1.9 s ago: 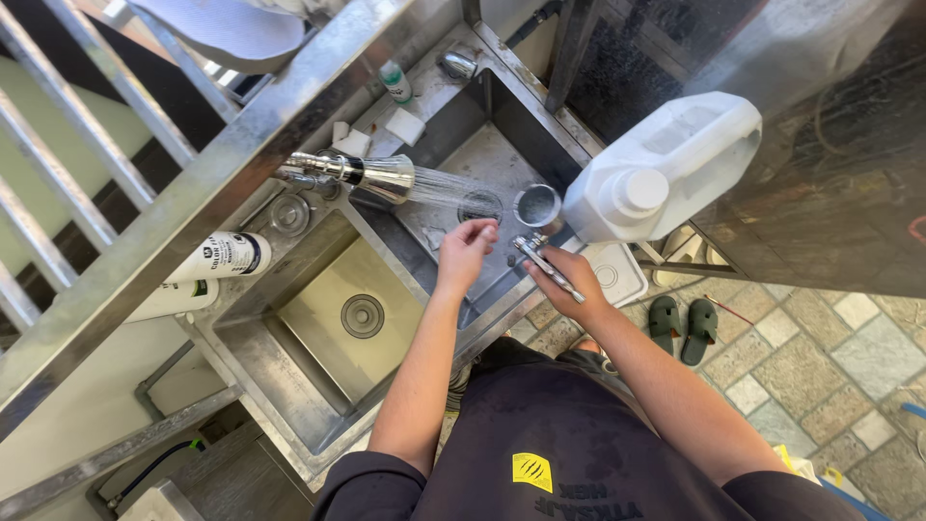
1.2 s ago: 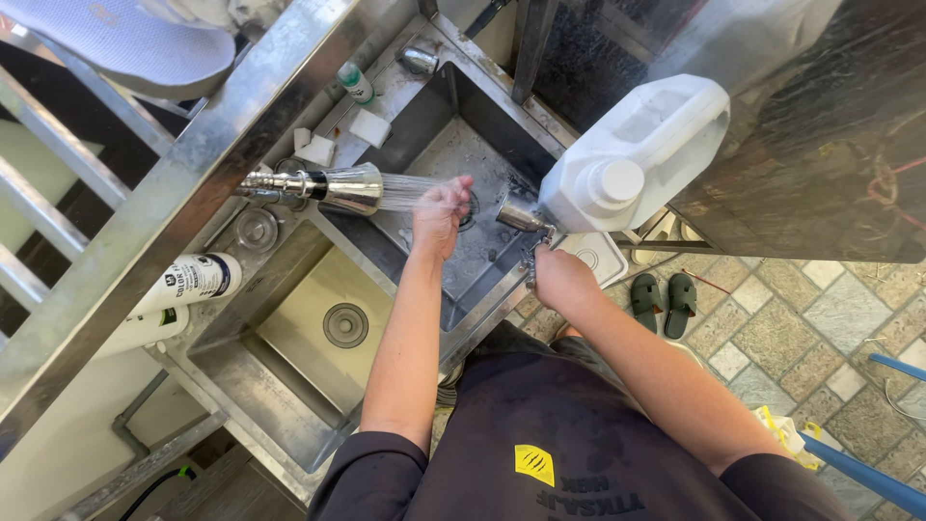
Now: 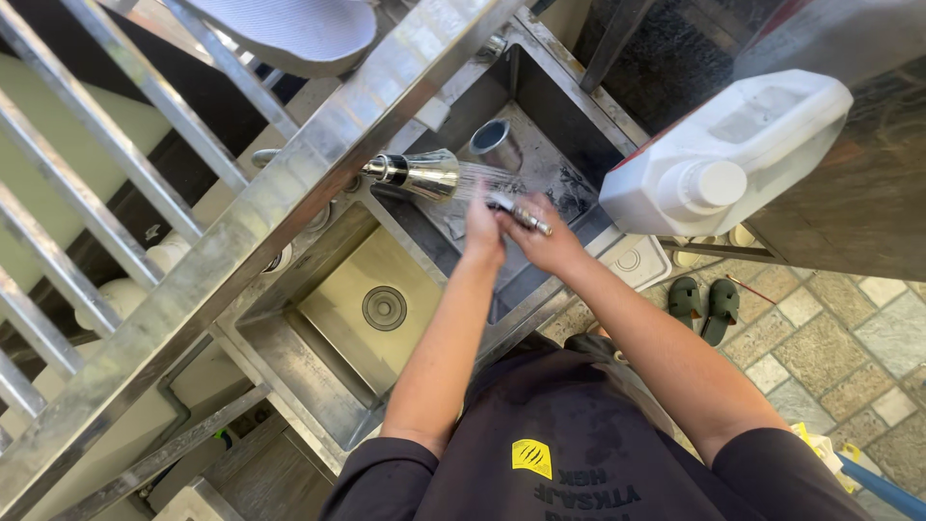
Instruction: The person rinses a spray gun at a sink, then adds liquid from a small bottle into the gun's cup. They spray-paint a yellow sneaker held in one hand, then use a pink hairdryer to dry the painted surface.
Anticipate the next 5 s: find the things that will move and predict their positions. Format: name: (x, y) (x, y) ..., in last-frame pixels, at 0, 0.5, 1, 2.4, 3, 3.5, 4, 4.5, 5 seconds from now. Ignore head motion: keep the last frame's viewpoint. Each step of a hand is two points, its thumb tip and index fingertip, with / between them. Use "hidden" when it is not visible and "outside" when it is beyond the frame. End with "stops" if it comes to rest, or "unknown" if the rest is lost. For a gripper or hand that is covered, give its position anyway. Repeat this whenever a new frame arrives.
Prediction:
metal spray gun with cup: (506, 195) (508, 239) (518, 241) (522, 236) (540, 262) (546, 270) (550, 287) (605, 332) (733, 357)
left hand: (476, 181)/(500, 180) (488, 210)/(501, 189) (513, 207)/(529, 207) (319, 177)/(313, 167) (353, 141)/(323, 120) (410, 174)/(408, 158) (485, 214)/(494, 204) (511, 202)/(528, 202) (663, 367)/(670, 354)
right hand: (500, 222)/(503, 209) (510, 275)/(514, 263) (515, 274)/(524, 268) (532, 281)/(543, 258) (517, 266)/(523, 256) (518, 264)/(530, 263) (520, 279)/(532, 281) (572, 328)/(581, 335) (698, 370)/(690, 370)

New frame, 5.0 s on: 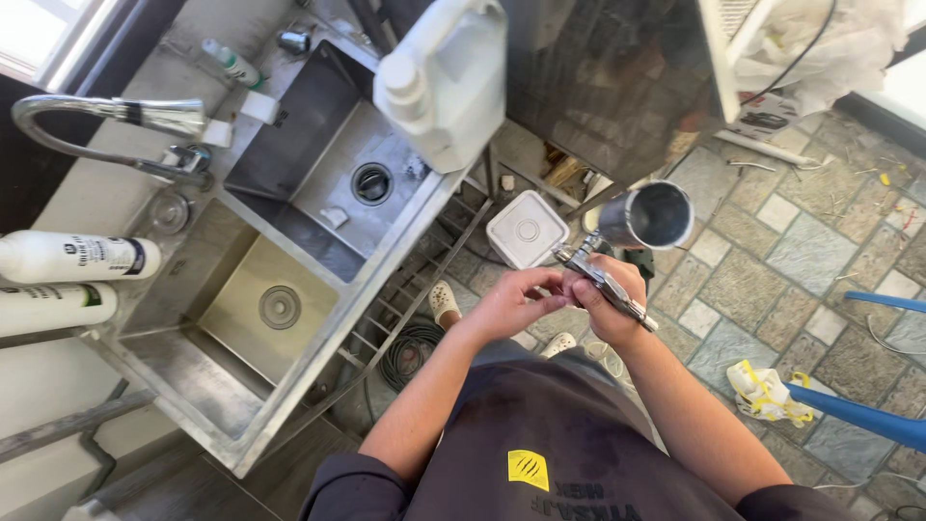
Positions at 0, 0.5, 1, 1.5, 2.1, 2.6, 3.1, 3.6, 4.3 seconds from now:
metal spray gun with cup: (605, 260) (616, 257) (605, 261) (593, 251) (595, 246) (598, 244) (611, 236) (598, 254) (597, 312)
left hand: (566, 298)/(568, 283) (579, 293)/(574, 286) (581, 296)/(578, 295) (571, 295)/(567, 295) (584, 302)/(588, 292) (585, 309)/(588, 300) (588, 298)/(594, 285) (518, 250)/(531, 263) (587, 351)/(594, 338)
right hand: (576, 283)/(576, 287) (587, 270)/(581, 270) (582, 277)/(578, 278) (573, 267)/(572, 277) (572, 259)/(568, 270) (579, 258)/(578, 276) (585, 246)/(578, 256) (570, 271)/(583, 264) (585, 336)/(582, 331)

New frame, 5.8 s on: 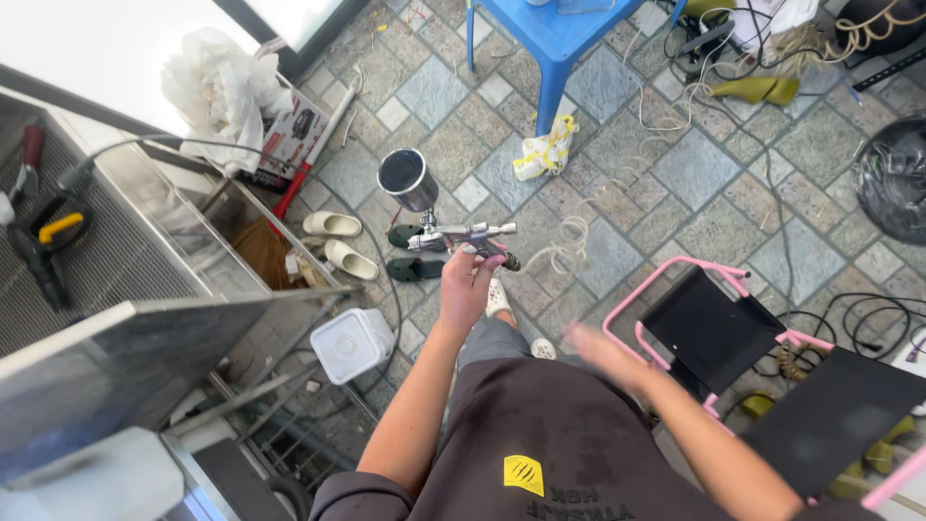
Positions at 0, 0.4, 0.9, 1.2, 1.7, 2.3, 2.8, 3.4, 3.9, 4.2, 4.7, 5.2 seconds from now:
metal spray gun with cup: (440, 229) (436, 147) (466, 86) (420, 121) (312, 194) (289, 222) (300, 233) (296, 241) (284, 239) (295, 246) (300, 234) (334, 218)
left hand: (502, 262)/(498, 252) (479, 182)/(477, 169) (487, 205)/(471, 168) (500, 256)/(498, 264) (487, 250)/(494, 261) (270, 344)/(271, 319) (213, 375)/(207, 345) (194, 377)/(195, 339) (210, 358)/(206, 325) (207, 365)/(202, 332) (217, 340)/(214, 309) (201, 328)/(243, 315)
right hand: (573, 347)/(560, 328) (570, 309)/(589, 292) (464, 110)/(452, 93) (436, 139)/(426, 138) (317, 216)/(331, 208) (301, 240)/(325, 230) (314, 256)/(326, 247) (313, 260)/(330, 254) (295, 257)/(310, 251) (316, 262)/(330, 262) (304, 252)/(314, 241) (336, 244)/(329, 237)

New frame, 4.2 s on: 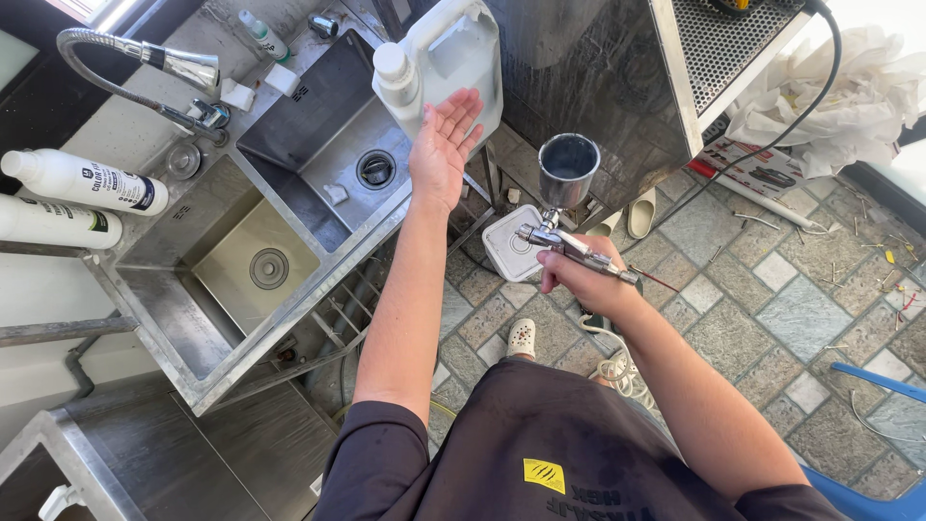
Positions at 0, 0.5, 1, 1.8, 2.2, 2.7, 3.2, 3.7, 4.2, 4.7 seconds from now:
metal spray gun with cup: (566, 232) (580, 236) (595, 265) (576, 261) (568, 225) (564, 217) (570, 209) (594, 182) (582, 190) (577, 184)
left hand: (425, 104)/(465, 92) (454, 122)/(492, 112) (470, 111)/(483, 158) (465, 132)/(498, 146) (430, 185)/(452, 174) (452, 189)/(466, 205) (471, 190)/(482, 194) (565, 250)/(572, 234) (567, 258)/(572, 245) (563, 249)/(567, 239)
right hand: (543, 257)/(541, 270) (557, 240)/(569, 252) (562, 262)/(570, 257) (563, 269)/(574, 262) (570, 242)/(582, 231) (548, 233)/(563, 226) (551, 226)/(569, 230) (576, 204)/(568, 218) (553, 205)/(549, 216) (549, 196)/(544, 202)

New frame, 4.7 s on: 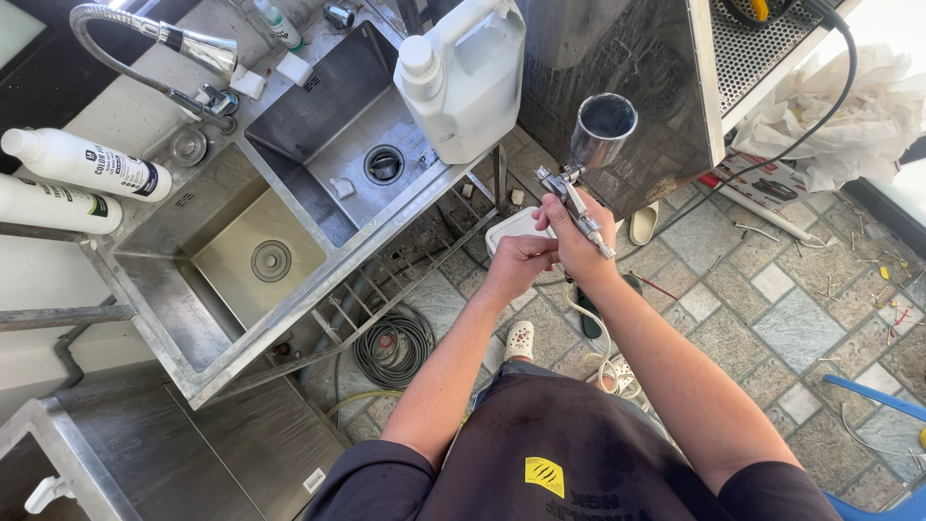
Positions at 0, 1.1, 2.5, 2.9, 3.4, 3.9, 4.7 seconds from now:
metal spray gun with cup: (580, 191) (556, 180) (567, 231) (588, 265) (758, 488) outside outside
left hand: (560, 256)/(564, 246) (524, 230)/(536, 216) (389, 113)/(495, 67) (499, 122)/(502, 175) (662, 478)/(669, 469) outside outside
right hand: (551, 201)/(546, 207) (536, 201)/(533, 216) (538, 252)/(537, 259) (560, 292)/(554, 286) (720, 476)/(708, 471) outside outside

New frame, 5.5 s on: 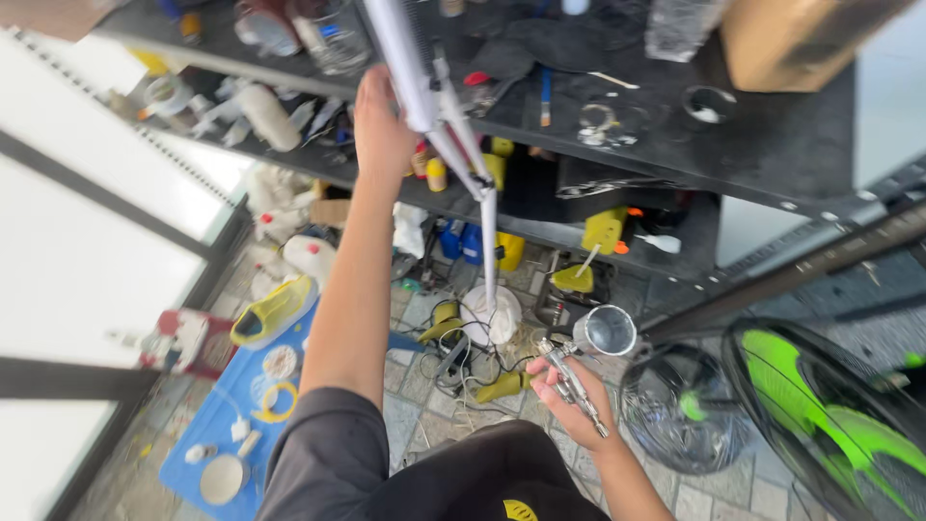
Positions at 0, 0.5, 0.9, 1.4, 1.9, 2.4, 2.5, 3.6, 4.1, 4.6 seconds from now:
metal spray gun with cup: (577, 370) (428, 426) outside outside outside outside outside hidden outside outside
small bottle with white cap: hidden (361, 483) outside outside outside outside outside hidden hidden outside
left hand: (411, 99)/(393, 71) (375, 496)/(337, 453) outside outside outside outside outside unknown
right hand: (542, 389)/(553, 385) (396, 493)/(398, 452) outside outside outside outside outside unknown

